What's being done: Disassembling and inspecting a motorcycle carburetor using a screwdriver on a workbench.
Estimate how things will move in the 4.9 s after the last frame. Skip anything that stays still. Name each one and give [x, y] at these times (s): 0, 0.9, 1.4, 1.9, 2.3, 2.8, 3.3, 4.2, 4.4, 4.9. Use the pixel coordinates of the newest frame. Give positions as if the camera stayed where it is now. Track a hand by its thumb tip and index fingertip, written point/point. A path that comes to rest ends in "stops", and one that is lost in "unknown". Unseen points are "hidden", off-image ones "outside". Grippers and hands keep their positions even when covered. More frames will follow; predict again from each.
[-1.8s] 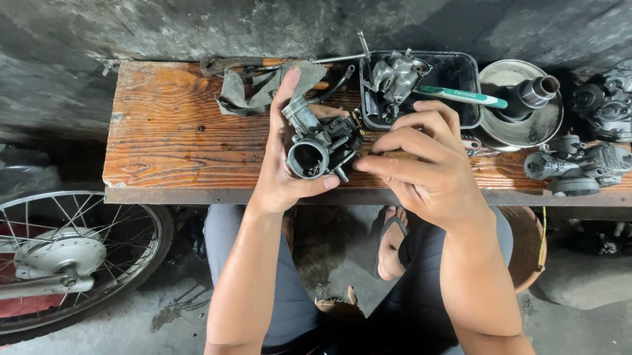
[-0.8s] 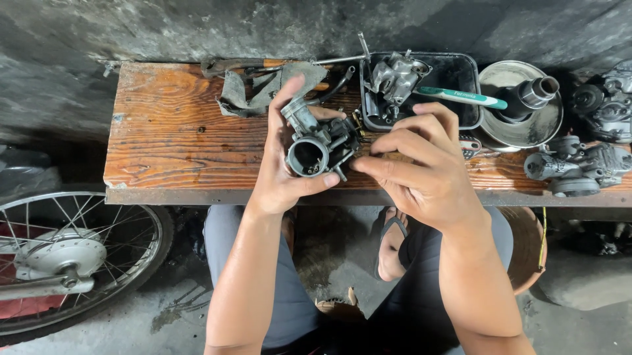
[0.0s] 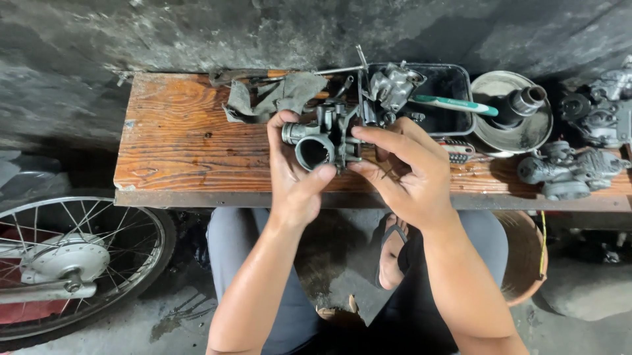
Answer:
gray metal carburetor body: [323, 139] [327, 171] [337, 162] [334, 158] [331, 152] [330, 150] [334, 157] [324, 158] stops
brown carburetor float: hidden hidden [354, 148] [350, 143] [346, 139] [343, 136] [339, 138] [330, 142] stops
thin metal wire: hidden hidden [371, 157] [354, 160] [346, 152] [339, 149] [350, 162] hidden hidden hidden
left hand: [331, 169]/[296, 122] [353, 184]/[323, 139] [358, 171]/[326, 144] [358, 169]/[324, 139] [352, 166]/[319, 131] [351, 167]/[318, 130] [362, 174]/[329, 137] [347, 164]/[302, 135] [345, 169]/[302, 140] [351, 170]/[302, 143]
right hand: [352, 162]/[359, 131] [352, 167]/[328, 146] [375, 166]/[374, 157] [360, 170]/[356, 164] [353, 159]/[351, 154] [347, 154]/[345, 150] [360, 166]/[354, 163] [393, 138]/[383, 130] [345, 95]/[342, 90] [316, 80]/[301, 68]

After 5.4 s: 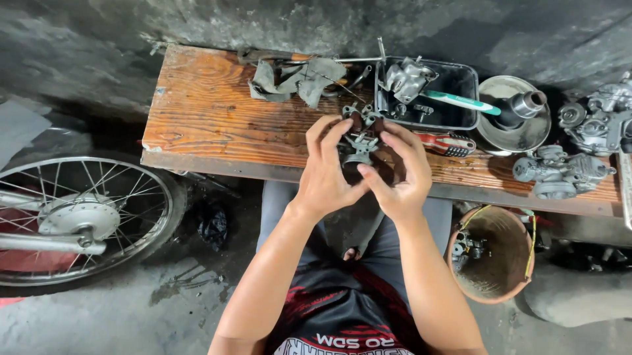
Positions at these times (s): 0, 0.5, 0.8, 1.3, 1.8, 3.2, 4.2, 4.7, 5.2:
brown carburetor float: [364, 125] [366, 123] [366, 123] [366, 124] [366, 125] [362, 138] [353, 110] [351, 99] [355, 101]
left hand: [372, 167]/[350, 123] [354, 138]/[354, 129] [352, 135]/[356, 130] [353, 136]/[353, 131] [336, 127]/[341, 128] [353, 156]/[357, 124] [346, 127]/[344, 99] [347, 116]/[342, 92] [360, 105]/[349, 83]
right hand: [358, 166]/[384, 135] [364, 161]/[391, 134] [361, 162]/[385, 136] [364, 162]/[380, 140] [369, 160]/[383, 139] [367, 169]/[379, 150] [368, 171]/[375, 154] [374, 174]/[382, 155] [370, 170]/[378, 152]

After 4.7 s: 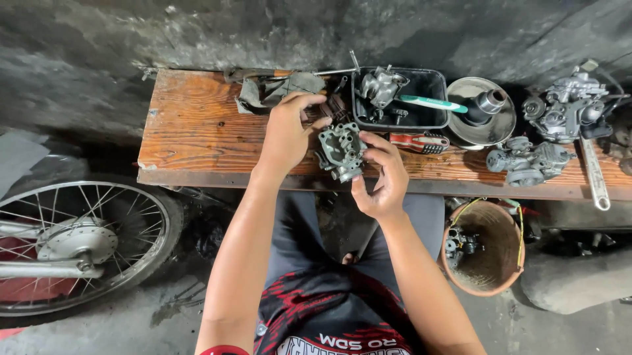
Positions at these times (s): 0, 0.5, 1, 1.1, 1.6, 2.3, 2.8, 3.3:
gray metal carburetor body: [342, 150] [338, 147] [338, 145] [339, 145] [337, 146] [310, 126] [302, 134] [306, 136]
left hand: [330, 123]/[323, 102] [340, 112]/[329, 93] [333, 157]/[328, 112] [352, 187]/[332, 119] [351, 181]/[328, 118] [327, 150]/[286, 103] [306, 147]/[278, 107] [311, 150]/[281, 108]
right hand: [356, 173]/[363, 156] [353, 170]/[359, 153] [351, 169]/[356, 151] [349, 169]/[357, 151] [350, 173]/[366, 139] [365, 154]/[368, 139] [452, 124]/[444, 118] [453, 110]/[450, 103]

